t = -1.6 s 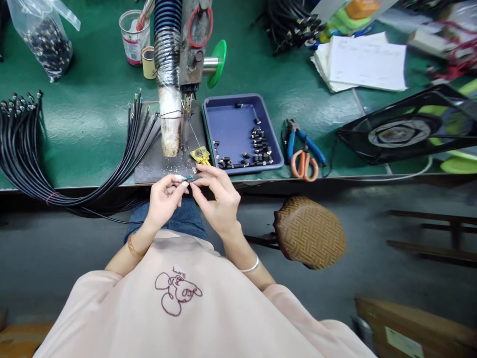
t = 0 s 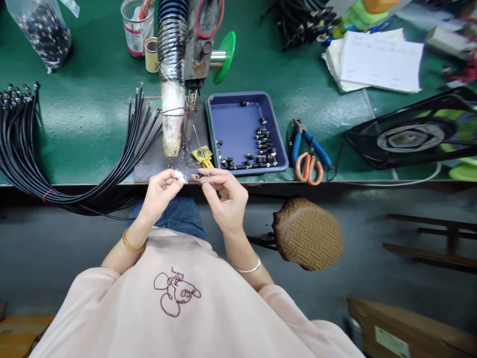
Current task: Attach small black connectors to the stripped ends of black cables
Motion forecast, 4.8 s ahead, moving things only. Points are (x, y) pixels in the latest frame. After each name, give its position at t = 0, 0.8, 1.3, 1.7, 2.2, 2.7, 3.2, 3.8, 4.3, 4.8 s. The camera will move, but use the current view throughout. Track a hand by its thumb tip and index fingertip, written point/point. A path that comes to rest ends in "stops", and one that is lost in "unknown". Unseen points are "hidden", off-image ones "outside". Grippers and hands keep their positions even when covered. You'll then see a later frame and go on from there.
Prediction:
black cable with stripped end: (172, 179) (174, 180) (173, 174) (173, 169) (170, 167) (170, 169) (173, 176) (172, 177) (172, 175) (174, 172)
small black connector: (196, 177) (193, 176) (190, 173) (189, 167) (186, 164) (186, 166) (191, 172) (192, 173) (189, 172) (190, 168)
left hand: (190, 180)/(181, 184) (192, 180)/(185, 184) (190, 174)/(183, 179) (189, 168)/(182, 173) (185, 167)/(179, 171) (187, 169)/(181, 172) (191, 175)/(182, 179) (192, 177)/(182, 182) (190, 174)/(183, 180) (190, 172)/(185, 174)
right hand: (204, 183)/(200, 186) (200, 181)/(200, 186) (194, 178)/(193, 184) (193, 172)/(194, 179) (191, 171)/(190, 177) (192, 173)/(191, 181) (197, 173)/(197, 180) (226, 176)/(226, 168) (195, 180)/(192, 186) (193, 175)/(194, 181)

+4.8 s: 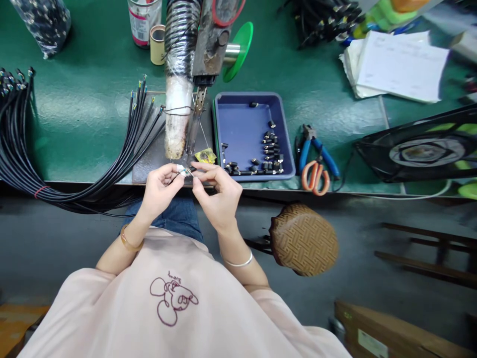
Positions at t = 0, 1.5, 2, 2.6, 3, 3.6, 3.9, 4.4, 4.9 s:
left hand: (191, 175)/(186, 177) (191, 182)/(181, 184) (191, 182)/(180, 187) (191, 176)/(181, 181) (191, 170)/(181, 177) (190, 171)/(179, 175) (187, 173)/(176, 176) (189, 172)/(178, 178) (193, 166)/(180, 175)

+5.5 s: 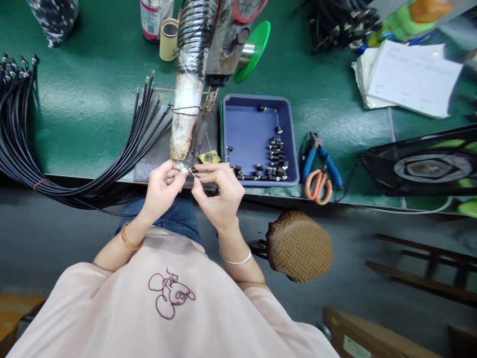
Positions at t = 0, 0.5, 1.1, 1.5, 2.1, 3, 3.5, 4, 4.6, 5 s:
black cable with stripped end: (174, 172) (174, 171) (175, 175) (174, 177) (175, 174) (174, 175) (177, 188) (175, 194) (178, 203) (171, 194)
small black connector: (192, 170) (194, 167) (194, 173) (194, 173) (194, 167) (193, 170) (197, 181) (202, 188) (200, 200) (196, 190)
thin silver solder wire: (209, 140) (209, 140) (209, 140) (209, 140) (209, 140) (209, 140) (213, 146) (211, 154) stops
left hand: (196, 169)/(181, 177) (196, 166)/(181, 175) (193, 174)/(184, 180) (190, 176)/(185, 180) (192, 171)/(186, 175) (193, 173)/(183, 177) (196, 187)/(190, 187) (198, 193)/(187, 197) (198, 206)/(190, 209) (192, 193)/(185, 194)
right hand: (196, 178)/(197, 187) (197, 174)/(196, 182) (197, 177)/(196, 185) (197, 177)/(194, 184) (195, 172)/(194, 179) (194, 179)/(192, 186) (199, 183)/(199, 183) (205, 189)/(198, 182) (202, 193)/(193, 193) (197, 199)/(187, 194)

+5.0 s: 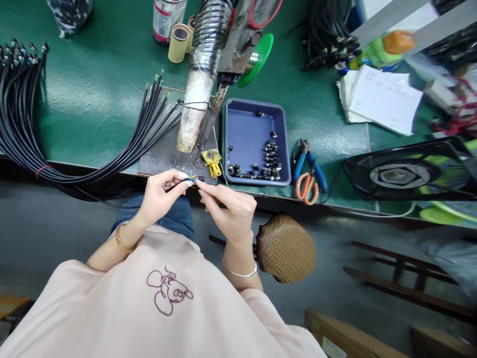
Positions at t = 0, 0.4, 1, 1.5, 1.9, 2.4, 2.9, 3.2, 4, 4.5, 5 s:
black cable with stripped end: (175, 185) (177, 187) (176, 182) (176, 182) (176, 182) (175, 175) (176, 171) (177, 169) (176, 169) (175, 171) (177, 179)
small black connector: (200, 182) (204, 185) (202, 176) (203, 177) (202, 173) (200, 167) (201, 162) (202, 159) (201, 160) (200, 162) (203, 174)
thin silver solder wire: (216, 145) (216, 145) (214, 151) (212, 155) (212, 151) (214, 147) (214, 143) (215, 143) (214, 143) (215, 144) (224, 144)
left hand: (196, 184)/(188, 186) (201, 189)/(192, 190) (192, 181)/(190, 184) (192, 181)/(191, 183) (191, 178)/(189, 181) (193, 170)/(189, 174) (190, 167)/(190, 173) (190, 166)/(192, 168) (190, 166)/(192, 167) (190, 167)/(188, 172) (193, 178)/(191, 179)
right hand: (200, 191)/(191, 185) (203, 181)/(200, 193) (222, 177)/(215, 174) (201, 182)/(194, 182) (208, 174)/(206, 179) (203, 174)/(205, 177) (204, 171)/(204, 176) (203, 167)/(203, 171) (199, 166)/(198, 167) (198, 169)/(196, 170) (226, 176)/(227, 177)

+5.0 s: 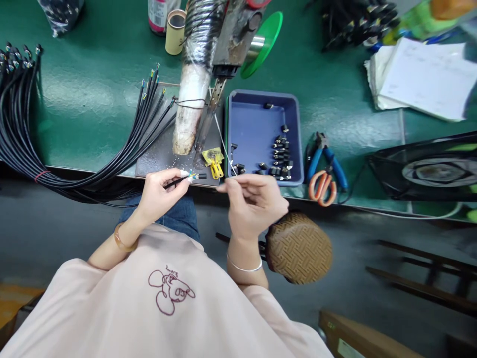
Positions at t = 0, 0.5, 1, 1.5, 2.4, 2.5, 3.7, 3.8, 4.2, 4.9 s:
small black connector: (202, 176) (207, 185) (201, 188) (199, 184) (197, 167) (197, 166) (201, 171) (201, 176) (200, 175) (197, 167)
thin silver solder wire: (224, 145) (212, 152) (211, 155) (209, 158) (215, 143) stops
left hand: (191, 181)/(190, 182) (196, 191)/(193, 192) (192, 190)/(186, 193) (188, 185)/(186, 189) (186, 171)/(185, 177) (187, 170)/(186, 177) (191, 176)/(192, 180) (193, 179)/(195, 181) (190, 180)/(192, 183) (188, 174)/(187, 179)
right hand: (225, 179)/(226, 180) (213, 183)/(216, 186) (199, 193)/(199, 199) (200, 189)/(199, 194) (200, 172)/(198, 178) (199, 171)/(198, 178) (205, 170)/(206, 173) (202, 170)/(204, 175) (227, 173)/(225, 176) (201, 178)/(201, 183)

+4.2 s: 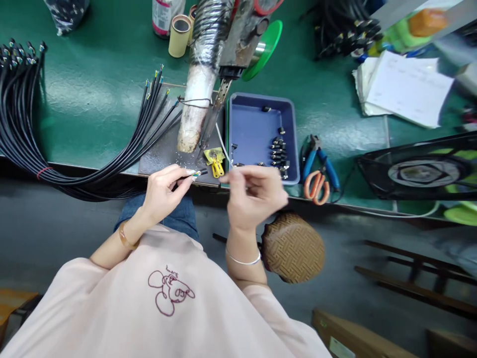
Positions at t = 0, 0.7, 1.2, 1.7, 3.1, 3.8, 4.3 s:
small black connector: (203, 172) (201, 164) (202, 161) (203, 160) (203, 160) (203, 164) (207, 181)
left hand: (194, 177)/(196, 180) (192, 171)/(191, 176) (194, 168)/(196, 170) (195, 166)/(197, 166) (194, 167)/(196, 167) (193, 171)/(194, 173) (196, 185)/(200, 185)
right hand: (232, 169)/(230, 173) (205, 175)/(205, 180) (205, 171)/(206, 179) (203, 168)/(203, 175) (203, 167)/(200, 172) (206, 172)/(205, 179) (210, 175)/(209, 193)

